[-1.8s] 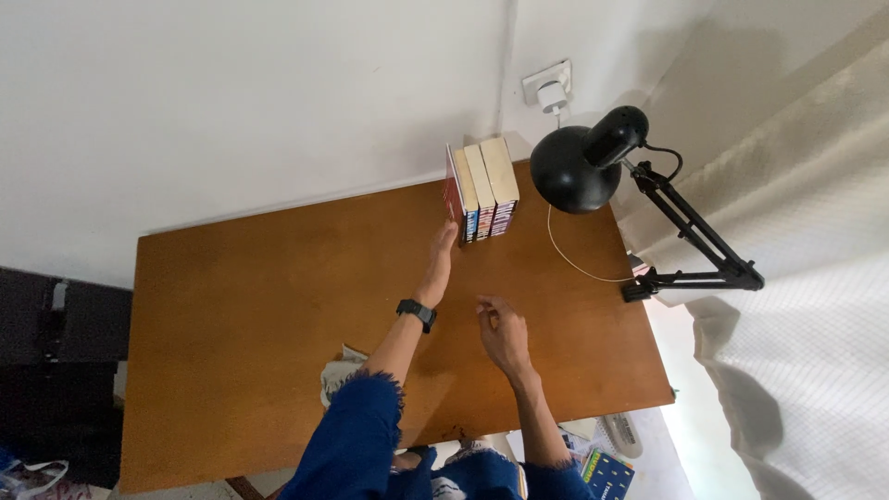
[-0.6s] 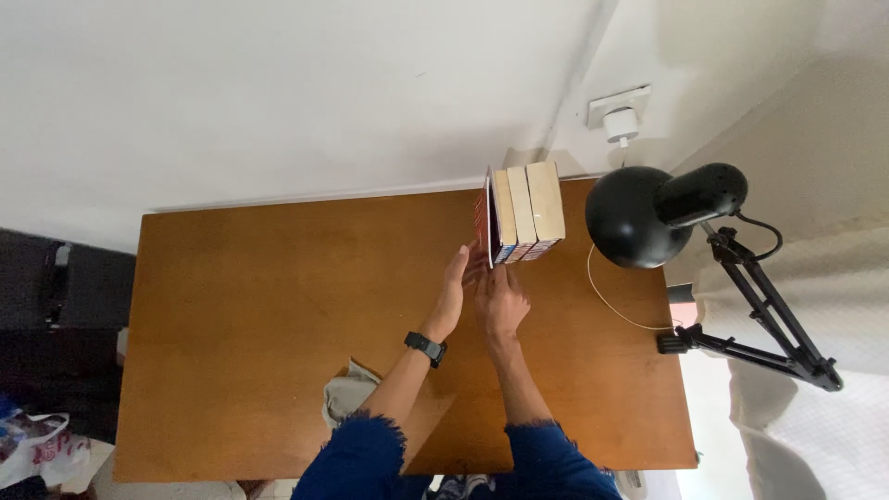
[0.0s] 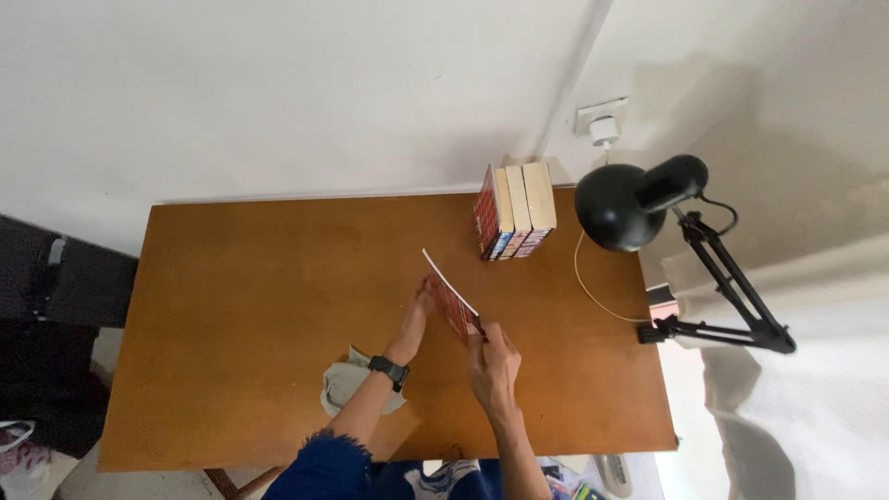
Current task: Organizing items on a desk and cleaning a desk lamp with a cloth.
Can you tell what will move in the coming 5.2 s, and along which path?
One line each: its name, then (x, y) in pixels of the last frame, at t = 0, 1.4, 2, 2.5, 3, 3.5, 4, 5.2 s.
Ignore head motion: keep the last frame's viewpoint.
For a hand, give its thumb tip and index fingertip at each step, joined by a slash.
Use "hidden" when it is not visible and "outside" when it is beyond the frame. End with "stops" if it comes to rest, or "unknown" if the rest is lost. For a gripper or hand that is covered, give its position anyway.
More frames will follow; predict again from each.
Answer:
red plaid notebook: (453, 296) outside outside outside outside stops
left hand: (419, 293)/(428, 272) outside outside outside outside outside (389, 486)/(399, 469) (486, 234)/(482, 226)
right hand: (473, 328)/(478, 321) outside outside outside outside outside outside (501, 278)/(504, 271)

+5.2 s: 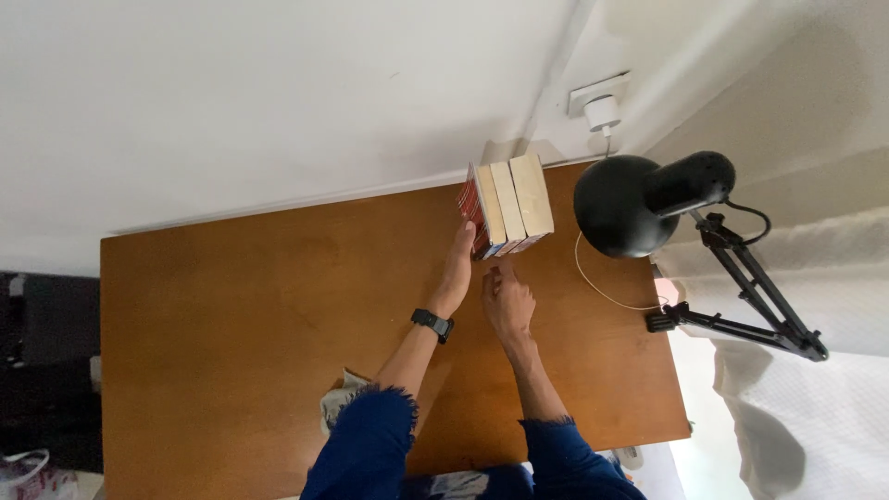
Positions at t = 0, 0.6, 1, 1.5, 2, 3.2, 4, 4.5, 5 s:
red plaid notebook: (471, 206) (474, 224) (469, 259) (468, 358) outside outside outside stops
left hand: (469, 230)/(465, 215) (468, 248)/(473, 231) (452, 266)/(453, 248) (432, 348)/(433, 348) outside outside outside outside (373, 487)/(385, 460)
right hand: (491, 274)/(494, 265) (484, 269)/(496, 271) (488, 302)/(492, 310) (496, 389)/(504, 391) outside outside outside outside outside/(429, 498)

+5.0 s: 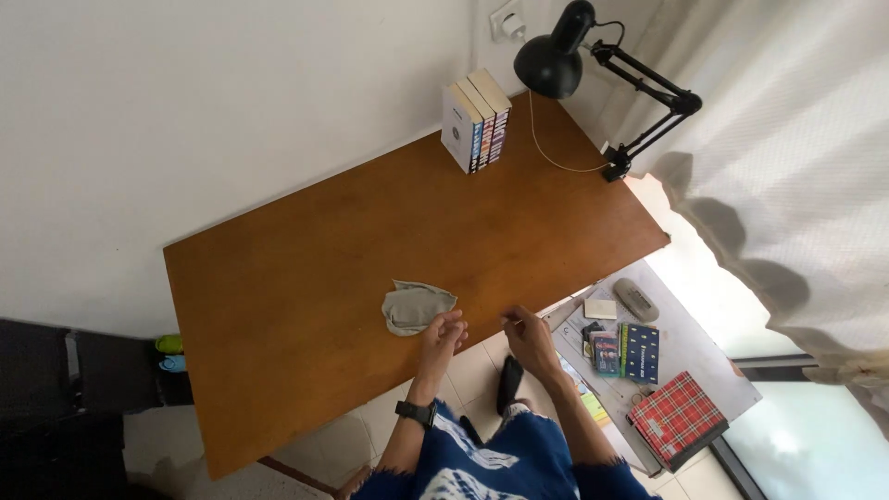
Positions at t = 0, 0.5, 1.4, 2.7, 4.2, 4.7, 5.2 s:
white KRIS manual booklet: (457, 129) (457, 129) (462, 125) (537, 309) (701, 394) stops
left hand: (459, 323)/(460, 313) (467, 219)/(465, 217) (477, 127)/(462, 137) (509, 313)/(511, 321) (697, 411)/(689, 410) outside unknown
right hand: (505, 319)/(503, 314) (499, 241)/(498, 236) (490, 173)/(489, 167) (558, 335)/(561, 332) (688, 412)/(690, 411) (655, 392)/(655, 383) (557, 368)/(557, 356)

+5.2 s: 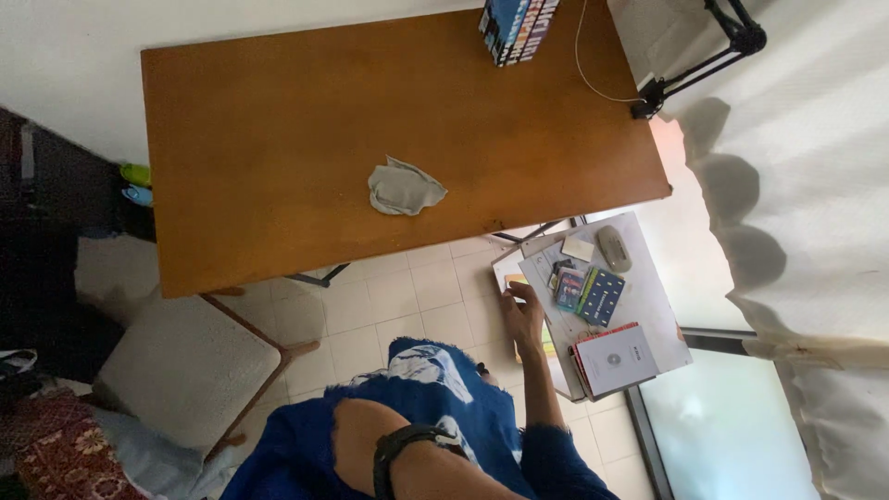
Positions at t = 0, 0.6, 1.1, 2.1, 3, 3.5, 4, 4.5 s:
blue paperback book: (500, 28) (500, 28) (500, 28) (487, 40) (503, 192) (542, 345) (611, 408) (639, 363)
right hand: (508, 294)/(512, 285) (511, 210)/(513, 196) (524, 87)/(532, 59) (498, 64)/(510, 48) (545, 181)/(550, 175) (557, 375)/(563, 367) (627, 443)/(621, 434) (657, 395)/(657, 388)

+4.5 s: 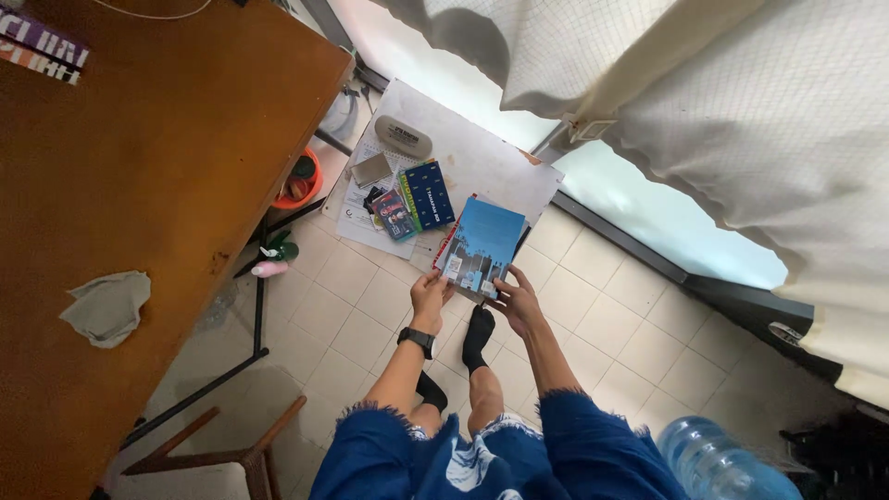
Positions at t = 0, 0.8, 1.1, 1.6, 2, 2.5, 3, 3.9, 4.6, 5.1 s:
pink and orange paperback book: (38, 64) (38, 64) (38, 64) (38, 64) (38, 64) (38, 64) (30, 76) (22, 108) (77, 236) (212, 345)
left hand: (444, 278)/(442, 272) (402, 333)/(404, 323) (304, 382)/(312, 368) (130, 428)/(149, 408) (77, 353)/(102, 336) outside/(25, 145) outside/(14, 84) outside outside/(13, 246) (110, 391)/(139, 369)
right hand: (496, 280)/(504, 264) (470, 295)/(473, 284) (368, 347)/(367, 336) (157, 405)/(158, 386) (113, 313)/(106, 297) (55, 166)/(38, 141) (40, 120)/(8, 91) (20, 132)/outside outside (180, 333)/(208, 323)

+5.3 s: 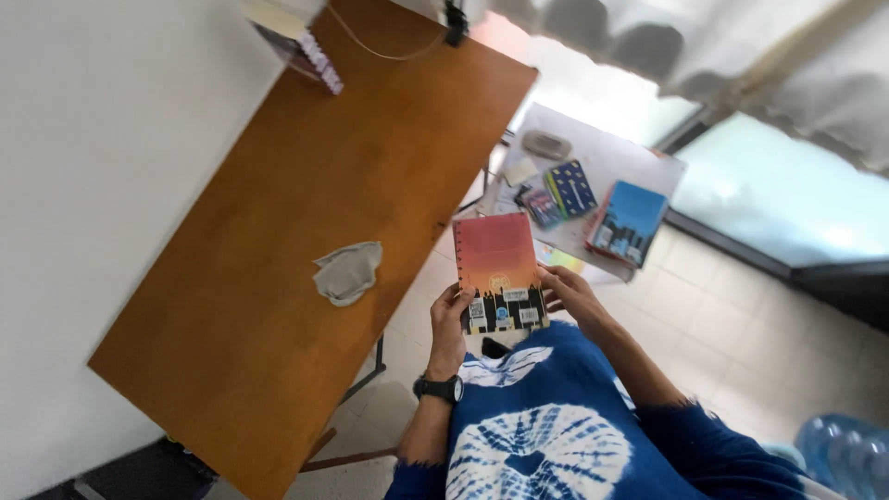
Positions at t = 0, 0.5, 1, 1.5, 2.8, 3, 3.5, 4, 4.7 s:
pink and orange paperback book: (499, 272) (606, 283) (672, 242) (656, 189) (636, 224) (636, 224) (636, 224) (636, 224) hidden
left hand: (470, 288)/(474, 282) (585, 295)/(581, 291) (630, 254)/(615, 259) (650, 259)/(638, 257) (606, 270)/(600, 265) (555, 278)/(552, 272) (409, 282)/(412, 276) (364, 204)/(367, 202) (307, 74)/(316, 86)
right hand: (541, 271)/(534, 272) (644, 320)/(634, 306) (708, 272)/(697, 263) (674, 221)/(674, 213) (642, 250)/(632, 241) (597, 260)/(589, 250) (458, 260)/(450, 251) (402, 170)/(395, 162) (339, 87)/(343, 51)

